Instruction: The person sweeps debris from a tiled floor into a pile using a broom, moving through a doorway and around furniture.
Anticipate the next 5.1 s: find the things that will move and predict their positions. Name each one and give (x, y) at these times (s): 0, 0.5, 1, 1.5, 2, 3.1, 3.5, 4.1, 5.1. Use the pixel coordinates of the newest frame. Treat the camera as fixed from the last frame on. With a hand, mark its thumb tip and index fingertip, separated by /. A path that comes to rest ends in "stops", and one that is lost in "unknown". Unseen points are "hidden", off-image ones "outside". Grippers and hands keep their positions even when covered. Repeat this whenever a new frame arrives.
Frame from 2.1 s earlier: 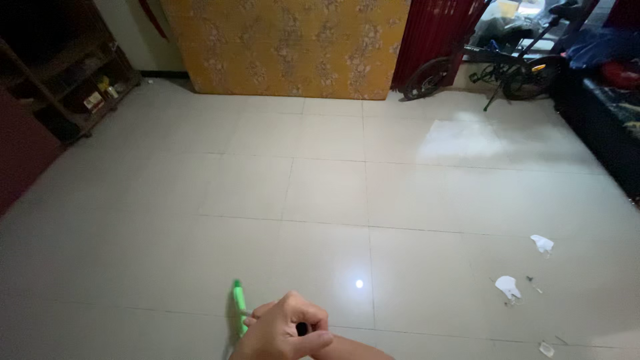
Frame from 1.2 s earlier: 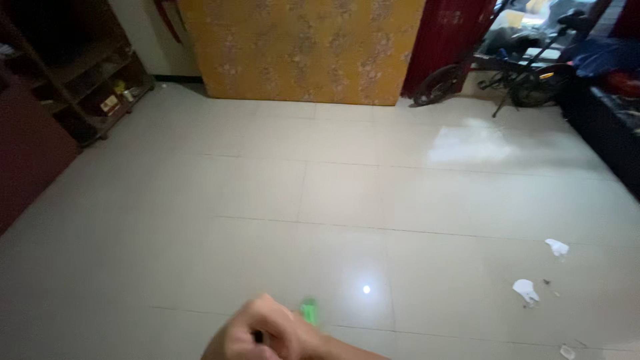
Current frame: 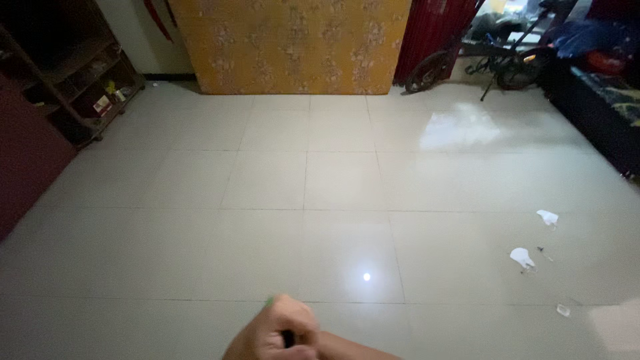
green broom with white handle: (286, 338) (399, 313) (258, 284) (229, 225) (289, 205) (347, 238) (252, 151) (319, 191) (369, 166)
left hand: (320, 346)/(303, 348) (339, 294)/(343, 314) (253, 246)/(255, 262) (196, 212)/(190, 229) (221, 196)/(217, 211) (294, 193)/(292, 206) (260, 147)/(254, 156) (278, 145)/(276, 157) (336, 124)/(330, 131)
right hand: (257, 347)/(256, 341) (353, 317)/(358, 318) (241, 280)/(242, 265) (214, 255)/(209, 246) (267, 227)/(269, 227) (315, 240)/(320, 239) (250, 188)/(248, 184) (295, 195)/(301, 196) (345, 172)/(346, 175)

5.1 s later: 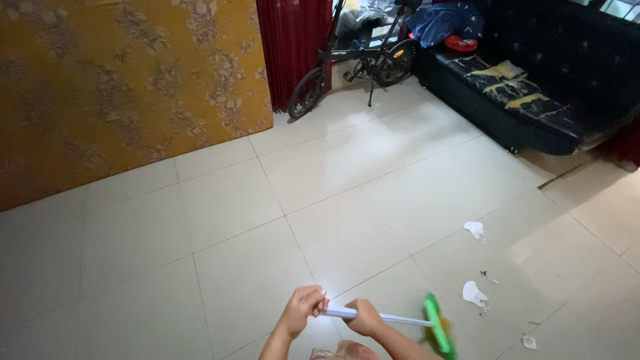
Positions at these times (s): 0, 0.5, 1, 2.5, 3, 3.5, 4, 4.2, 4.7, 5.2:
green broom with white handle: (390, 318) (255, 256) (335, 256) (304, 185) (223, 143) (301, 158) (167, 99) (157, 109) (262, 168) (188, 116)
left hand: (321, 291)/(319, 308) (331, 276)/(319, 283) (274, 256)/(273, 269) (234, 177)/(240, 190) (268, 134)/(261, 143) (241, 148)/(248, 157) (161, 75)/(157, 84) (152, 84)/(149, 93) (199, 128)/(205, 141) (208, 103)/(205, 112)
right hand: (342, 318)/(345, 319) (259, 301)/(259, 297) (294, 278)/(299, 278) (272, 215)/(277, 214) (235, 161)/(233, 164) (272, 177)/(274, 175) (142, 130)/(142, 131) (142, 134)/(139, 134) (241, 183)/(243, 183) (200, 155)/(200, 152)

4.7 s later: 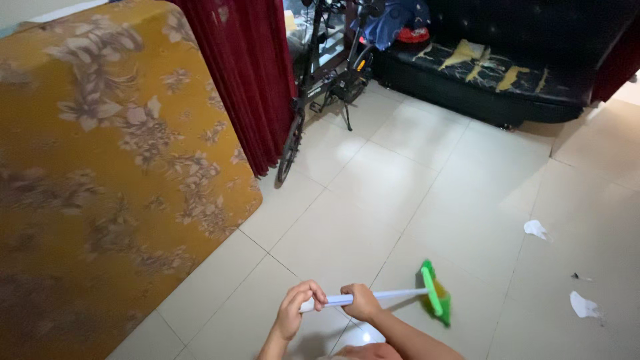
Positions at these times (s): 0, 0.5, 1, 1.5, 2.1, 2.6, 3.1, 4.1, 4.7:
green broom with white handle: (385, 295) (299, 294) (417, 250) (435, 220) (499, 184) (443, 235) (479, 235) (547, 292) outside
left hand: (308, 293)/(320, 304) (383, 313)/(373, 319) (366, 218)/(368, 233) (470, 155)/(458, 171) (482, 172)/(471, 172) (503, 182)/(480, 186) (475, 270)/(470, 253) (581, 331)/(564, 305) outside
right hand: (342, 303)/(343, 302) (309, 316)/(303, 308) (372, 252)/(374, 254) (405, 207)/(409, 209) (453, 193)/(455, 198) (420, 246)/(418, 250) (446, 250)/(449, 256) (498, 296)/(493, 299) (508, 353)/outside

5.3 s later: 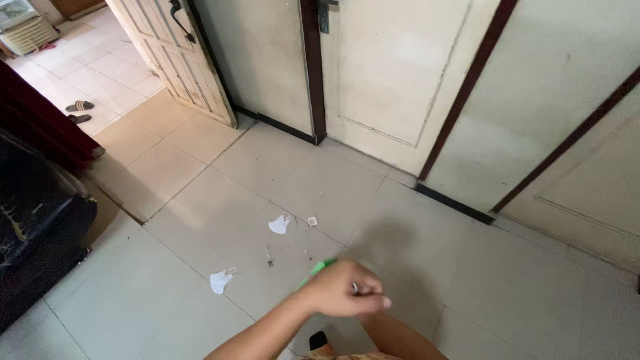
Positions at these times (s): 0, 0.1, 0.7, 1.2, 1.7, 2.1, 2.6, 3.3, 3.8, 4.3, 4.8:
green broom with white handle: (320, 268) (310, 255) (413, 248) (300, 178) (380, 187) (363, 162) (298, 93) (323, 88) (316, 57) (319, 48) (308, 25)
small square white wrapper: (312, 221) (312, 221) (312, 221) (312, 221) (312, 221) (312, 221) (227, 145) (216, 119) stops
left hand: (382, 304)/(366, 306) (386, 301)/(370, 301) (356, 196)/(354, 212) (354, 171)/(338, 178) (321, 130)/(321, 142) (332, 109)/(328, 123) (294, 63)/(284, 72) (324, 61)/(319, 68) outside/(293, 12) (321, 25)/(311, 30) outside
right hand: (312, 288)/(319, 293) (311, 273)/(316, 277) (378, 252)/(381, 253) (306, 203)/(309, 202) (354, 202)/(356, 204) (340, 189)/(346, 192) (293, 142)/(296, 138) (306, 127)/(308, 129) (313, 98)/(310, 96) (300, 84)/(307, 86) (287, 70)/(287, 78)

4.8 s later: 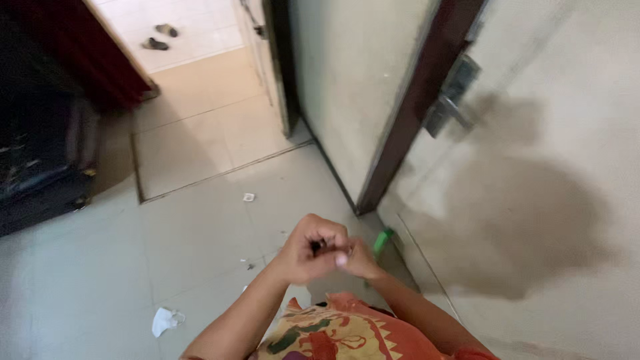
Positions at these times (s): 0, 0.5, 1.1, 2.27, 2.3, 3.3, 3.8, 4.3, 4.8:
green broom with white handle: (378, 248) (282, 193) (210, 241) (217, 313) (212, 310) (193, 308) outside outside outside
left hand: (348, 263)/(328, 264) (326, 229)/(314, 230) (179, 305)/(188, 319) outside outside outside outside outside outside
right hand: (326, 253)/(325, 253) (293, 226)/(298, 226) (227, 273)/(225, 268) (239, 346)/(236, 341) (236, 341)/(234, 336) (219, 340)/(219, 336) outside outside outside

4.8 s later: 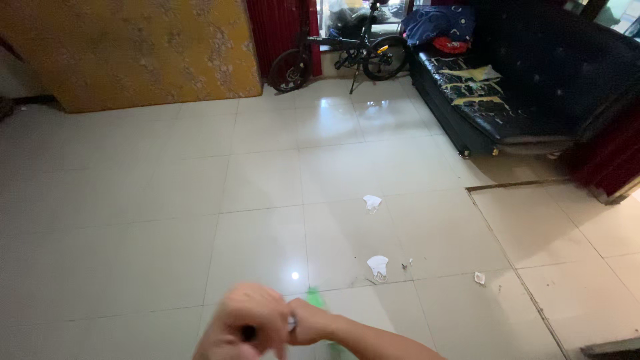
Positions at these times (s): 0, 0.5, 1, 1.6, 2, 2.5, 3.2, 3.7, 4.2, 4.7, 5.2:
green broom with white handle: (297, 322) (318, 298) (340, 264) (314, 261) (342, 245) (231, 243) (331, 193) (288, 169) (332, 161) (218, 119) (292, 169)
white face mask: (378, 265) (378, 265) (436, 242) (454, 245) stops
small dark scrap of debris: (404, 266) (404, 266) (487, 229) (539, 177) hidden hidden hidden hidden hidden hidden hidden
left hand: (263, 336)/(272, 342) (305, 289)/(297, 307) (286, 244)/(293, 257) (285, 249)/(281, 264) (262, 225)/(274, 237) (238, 191)/(237, 202) (269, 173)/(275, 182) (298, 126)/(293, 137) (304, 130)/(307, 140) (261, 84)/(253, 95) (235, 140)/(234, 149)
right hand: (273, 342)/(276, 338) (300, 316)/(302, 315) (327, 283)/(333, 282) (303, 283)/(303, 281) (307, 260)/(307, 260) (221, 248)/(215, 247) (293, 213)/(293, 214) (271, 184)/(272, 187) (324, 179)/(328, 180) (223, 155)/(222, 156) (264, 179)/(266, 180)

